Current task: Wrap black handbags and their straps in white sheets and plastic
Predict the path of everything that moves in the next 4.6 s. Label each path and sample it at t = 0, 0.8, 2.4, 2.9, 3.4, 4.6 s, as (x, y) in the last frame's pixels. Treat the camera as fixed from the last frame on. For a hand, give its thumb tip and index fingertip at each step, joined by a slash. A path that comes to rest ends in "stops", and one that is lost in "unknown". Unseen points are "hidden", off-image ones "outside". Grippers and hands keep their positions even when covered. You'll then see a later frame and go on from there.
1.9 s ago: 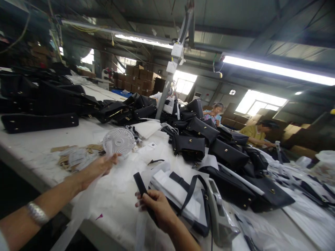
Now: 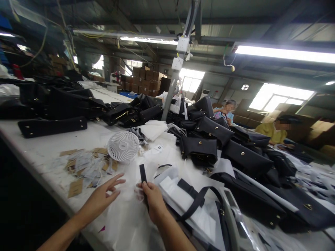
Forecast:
black handbag with strap, wrapped in white sheet: (189, 209) (189, 213) hidden (202, 219) (199, 221) (201, 228)
left hand: (121, 190)/(123, 175) (113, 209)/(115, 185) unknown
right hand: (141, 180)/(139, 186) (129, 194)/(129, 201) unknown

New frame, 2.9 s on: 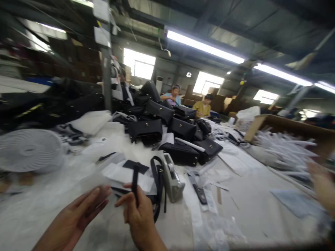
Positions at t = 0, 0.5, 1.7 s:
black handbag with strap, wrapped in white sheet: (128, 181) (129, 185) (110, 187)
left hand: (97, 192)/(103, 191) (101, 184)/(104, 183) unknown
right hand: (127, 190)/(122, 186) (111, 224)/(99, 244) (110, 168)/(116, 139)

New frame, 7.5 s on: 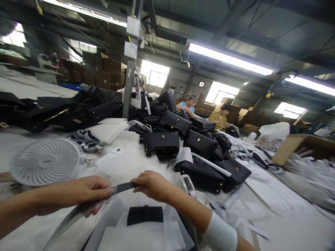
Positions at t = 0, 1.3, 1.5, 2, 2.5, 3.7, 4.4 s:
black handbag with strap, wrapped in white sheet: (144, 227) (151, 201) (151, 202) (152, 201) (166, 195) outside outside
long clear plastic sleeve: (73, 218) (104, 186) (108, 179) (111, 182) (103, 167) (128, 210) (163, 194)
left hand: (117, 192)/(104, 205) (151, 167)/(141, 172) (160, 161)/(151, 168) (164, 165)/(154, 170) (165, 147)/(150, 156) (225, 224)/(202, 216) outside
right hand: (130, 194)/(126, 186) (162, 161)/(157, 160) (158, 160)/(153, 153) (160, 167)/(158, 170) (181, 160)/(178, 169) (209, 216)/(193, 196) (203, 209)/(192, 193)

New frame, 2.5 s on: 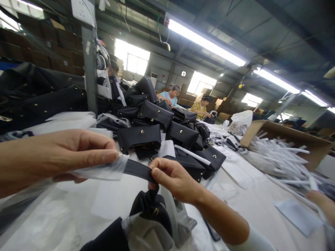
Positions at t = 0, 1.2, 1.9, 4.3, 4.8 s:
black handbag with strap, wrapped in white sheet: (128, 234) outside hidden hidden hidden
long clear plastic sleeve: (44, 187) (98, 226) (142, 197) (160, 202) (160, 202)
left hand: (123, 160)/(101, 176) (210, 243)/(183, 231) unknown
right hand: (153, 171)/(153, 179) (191, 238)/(173, 207) (183, 241)/(170, 212) unknown

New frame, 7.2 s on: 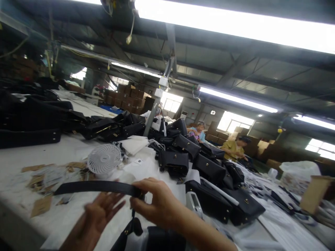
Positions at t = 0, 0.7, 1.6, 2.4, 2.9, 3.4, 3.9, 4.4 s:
black handbag with strap, wrapped in white sheet: (152, 241) (159, 241) (164, 234) (156, 241) (149, 245) (163, 241) (163, 239) (164, 233)
right hand: (134, 201)/(129, 198) (176, 152)/(175, 153) (183, 170)/(179, 171) (162, 183)/(159, 182) (155, 203)/(143, 194) (122, 212)/(114, 192) (152, 192)/(155, 198) (167, 187)/(170, 195)

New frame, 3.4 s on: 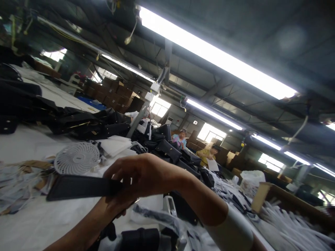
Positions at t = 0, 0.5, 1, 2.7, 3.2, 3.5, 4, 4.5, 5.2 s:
black handbag with strap, wrapped in white sheet: (141, 240) (140, 240) (141, 236) (111, 245) (92, 250) (125, 242) (134, 246) (119, 247) (115, 234)
left hand: (135, 193)/(131, 196) (129, 212)/(127, 198) (128, 210)/(127, 201) unknown
right hand: (111, 209)/(101, 192) (137, 193)/(138, 200) (149, 190)/(151, 198) (127, 206)/(122, 190) (114, 186)/(115, 184) (127, 178)/(133, 172) (133, 214)/(132, 213) (125, 214)/(128, 185) (25, 178)/(22, 158)

